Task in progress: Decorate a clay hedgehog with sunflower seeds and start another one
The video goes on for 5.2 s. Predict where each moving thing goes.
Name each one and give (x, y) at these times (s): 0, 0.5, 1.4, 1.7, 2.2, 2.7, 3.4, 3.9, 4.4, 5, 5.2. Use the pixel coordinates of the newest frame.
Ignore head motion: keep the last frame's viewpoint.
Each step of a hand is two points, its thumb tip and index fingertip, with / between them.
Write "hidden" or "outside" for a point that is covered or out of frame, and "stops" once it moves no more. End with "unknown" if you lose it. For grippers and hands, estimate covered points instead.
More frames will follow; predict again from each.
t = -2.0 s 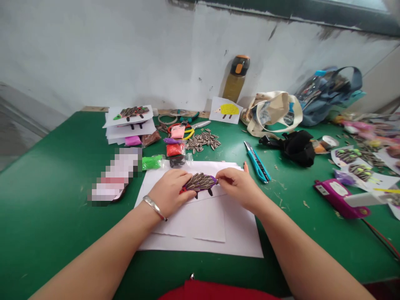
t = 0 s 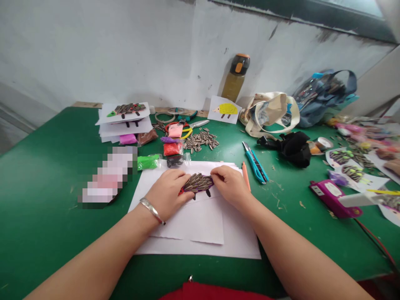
right hand: (215, 175)/(210, 178) (214, 175)/(209, 177) (217, 175)/(211, 179) (216, 175)/(211, 180) (215, 175)/(210, 181) (217, 174)/(211, 179) (218, 172)/(212, 176) (209, 144)/(207, 148) unknown

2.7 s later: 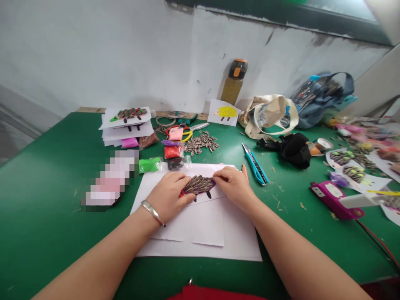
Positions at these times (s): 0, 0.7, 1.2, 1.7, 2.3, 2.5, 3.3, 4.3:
right hand: (217, 176)/(212, 181) (218, 174)/(212, 178) (210, 147)/(207, 150) unknown

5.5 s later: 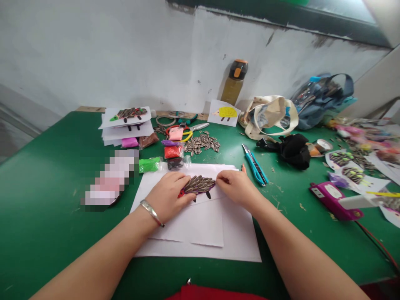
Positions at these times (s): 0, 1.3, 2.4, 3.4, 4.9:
left hand: (194, 194)/(194, 182) (199, 192)/(202, 180) (204, 200)/(209, 184) (202, 202)/(207, 182) (202, 203)/(208, 185)
right hand: (220, 179)/(218, 187) (218, 179)/(216, 186) (217, 180)/(215, 186) (221, 154)/(216, 155) (221, 180)/(220, 187)

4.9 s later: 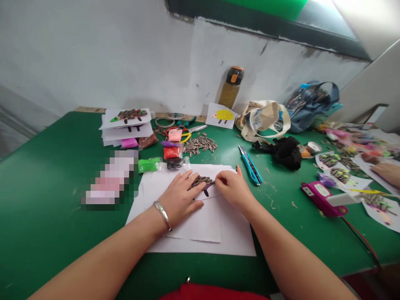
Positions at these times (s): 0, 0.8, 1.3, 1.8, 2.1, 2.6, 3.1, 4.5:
right hand: (219, 180)/(218, 186) (216, 180)/(216, 184) (217, 180)/(216, 185) (216, 181)/(217, 188) (216, 180)/(215, 187) (216, 181)/(214, 187) (216, 181)/(214, 187) (213, 182)/(205, 182)

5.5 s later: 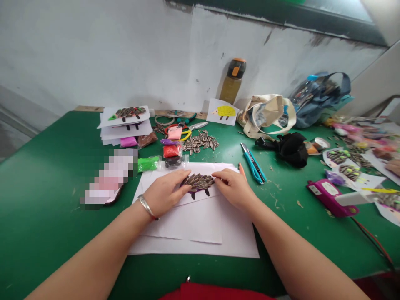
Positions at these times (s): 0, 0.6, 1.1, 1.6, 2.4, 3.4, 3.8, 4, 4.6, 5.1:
left hand: (189, 186)/(191, 173) (189, 190)/(195, 183) (188, 190)/(191, 187) (184, 191)/(191, 183) (178, 200)/(176, 202) (179, 203)/(179, 199) (181, 202)/(178, 202) stops
right hand: (217, 178)/(210, 178) (217, 179)/(210, 181) (216, 180)/(210, 182) (217, 179)/(210, 182) (212, 178)/(204, 177) (193, 184)/(186, 186) stops

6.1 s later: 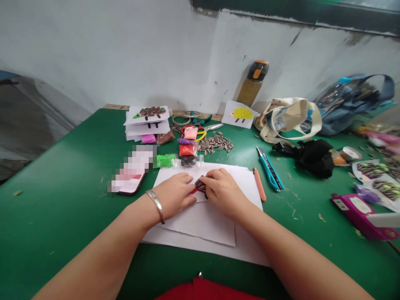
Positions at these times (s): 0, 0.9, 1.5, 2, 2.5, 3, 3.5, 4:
small bag of green clay: (166, 160) (166, 160) (169, 164) (170, 164) (169, 163) (167, 162) (173, 154) (208, 179)
left hand: (195, 198)/(194, 194) (184, 166)/(185, 166) (177, 159)/(178, 160) (179, 160)/(181, 161) (175, 159)/(178, 159) (169, 163)/(171, 156) (169, 158)/(173, 153) (204, 180)/(209, 173)
right hand: (208, 185)/(200, 186) (232, 168)/(225, 170) (231, 169)/(226, 172) (231, 168)/(224, 169) (230, 168)/(225, 170) (228, 167)/(224, 171) (230, 167)/(224, 167) (220, 175)/(211, 170)

